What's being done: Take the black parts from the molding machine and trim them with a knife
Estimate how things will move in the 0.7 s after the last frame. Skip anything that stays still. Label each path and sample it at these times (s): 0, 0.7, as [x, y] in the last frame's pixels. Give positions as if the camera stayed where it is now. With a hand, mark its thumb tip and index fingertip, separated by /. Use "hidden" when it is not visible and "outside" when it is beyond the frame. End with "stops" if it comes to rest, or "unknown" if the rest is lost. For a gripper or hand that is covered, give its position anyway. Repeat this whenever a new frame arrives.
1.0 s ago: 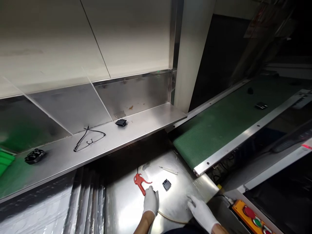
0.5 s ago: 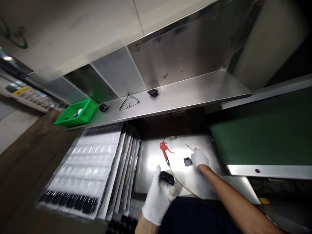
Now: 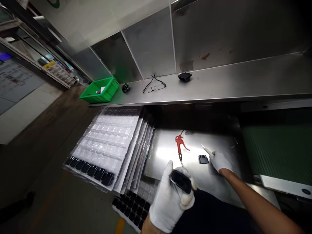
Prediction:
black molded plastic part: [181, 181] [171, 163]
left hand: [172, 161]/[187, 175] [166, 153]/[177, 158]

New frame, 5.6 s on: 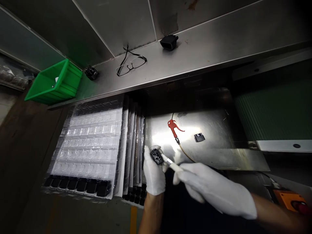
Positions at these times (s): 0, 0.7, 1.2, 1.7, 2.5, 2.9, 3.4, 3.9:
black molded plastic part: [199, 137] [199, 137] [199, 137] [199, 137] [201, 135] [198, 152] [181, 149] [182, 154]
white-handled trimming knife: [173, 166] [241, 154] [222, 159] [229, 172] [237, 172] [228, 158] [216, 156] [215, 160]
right hand: [178, 170]/[178, 185] [236, 148]/[230, 159] [220, 157]/[213, 158] [225, 171]/[226, 176] [236, 173]/[229, 176] [225, 157]/[220, 165] [211, 156]/[210, 165] [210, 160]/[209, 170]

